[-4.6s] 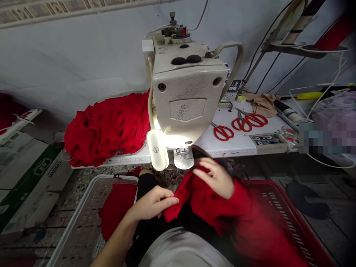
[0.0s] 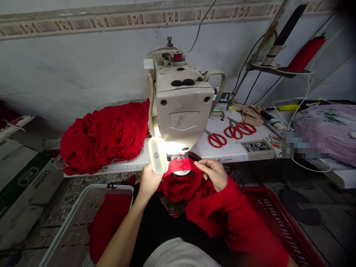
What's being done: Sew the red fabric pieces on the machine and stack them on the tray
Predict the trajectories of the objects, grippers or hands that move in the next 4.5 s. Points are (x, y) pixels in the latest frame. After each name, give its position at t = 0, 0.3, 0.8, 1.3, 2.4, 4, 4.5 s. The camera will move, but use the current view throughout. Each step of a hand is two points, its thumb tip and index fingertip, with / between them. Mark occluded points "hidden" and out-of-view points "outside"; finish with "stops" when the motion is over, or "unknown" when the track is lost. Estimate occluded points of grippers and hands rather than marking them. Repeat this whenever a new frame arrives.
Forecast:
red fabric garment: (182, 184) (172, 189) (191, 202) (209, 199) hidden hidden hidden
red fabric garment: hidden hidden (121, 131) (132, 138) (186, 202) (182, 182) (167, 181)
left hand: (168, 164)/(164, 168) (171, 190)/(173, 194) (127, 148)/(122, 143) (156, 180)/(153, 182) (181, 195)/(179, 198) (168, 165)/(170, 166) (158, 174)/(158, 179)
right hand: (196, 164)/(196, 165) (182, 183)/(180, 185) (219, 217)/(211, 221) (224, 194)/(217, 188) (188, 194)/(190, 199) (197, 166)/(196, 163) (173, 191)/(173, 180)

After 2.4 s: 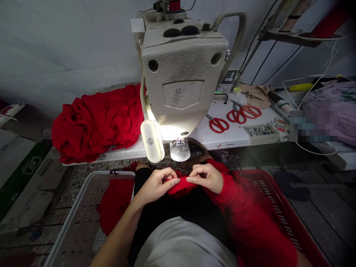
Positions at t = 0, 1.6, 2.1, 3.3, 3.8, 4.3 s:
red fabric garment: (185, 187) (181, 167) (166, 167) (182, 179) (184, 169) (184, 167)
left hand: (180, 180)/(178, 183) (167, 152)/(169, 153) (156, 161)/(157, 166) (169, 165)/(175, 166) unknown
right hand: (187, 179)/(189, 184) (197, 151)/(195, 149) (171, 177)/(172, 166) (189, 163)/(189, 168) (194, 145)/(194, 149) (198, 149)/(199, 153)

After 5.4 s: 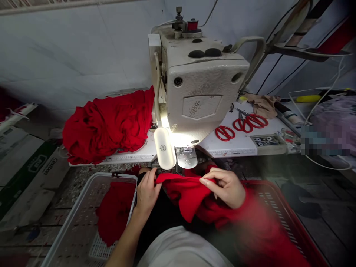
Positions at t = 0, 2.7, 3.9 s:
red fabric garment: (190, 194) (190, 174) (192, 200)
right hand: (201, 180)/(200, 185) (205, 157)/(204, 160) (188, 207)/(193, 207)

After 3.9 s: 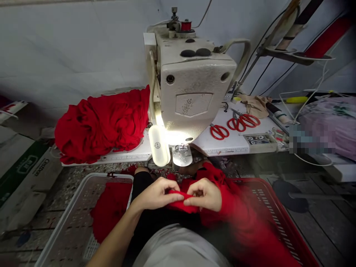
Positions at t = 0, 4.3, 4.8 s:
red fabric garment: (186, 197) (202, 182) (202, 182)
left hand: (184, 199)/(180, 200) (53, 148)/(47, 137) (117, 130)/(107, 131)

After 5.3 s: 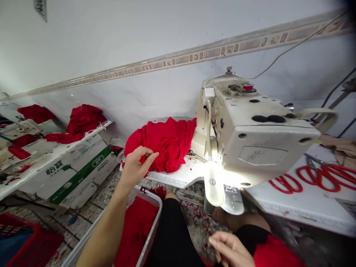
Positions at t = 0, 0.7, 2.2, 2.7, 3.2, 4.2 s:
red fabric garment: (162, 145) (204, 229) (228, 232) (230, 220) (223, 215) outside
left hand: (157, 155)/(153, 160) (200, 200)/(201, 195) (219, 205)/(220, 211) unknown

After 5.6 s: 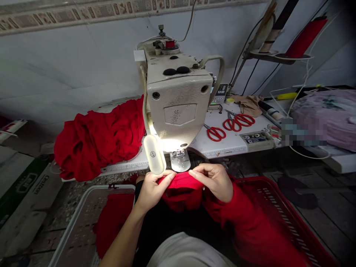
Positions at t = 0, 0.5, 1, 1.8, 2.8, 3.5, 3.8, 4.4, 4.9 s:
red fabric garment: (184, 191) (185, 177) (183, 175) (186, 190) (181, 197) (180, 177) (183, 176) (170, 176) (186, 195)
right hand: (190, 172)/(190, 177) (192, 155)/(193, 159) (197, 161)/(196, 164) (181, 199)/(184, 201) (187, 182)/(187, 187) (190, 157)/(193, 163) (193, 152)/(195, 158) (187, 178)/(187, 183) (182, 198)/(186, 206)

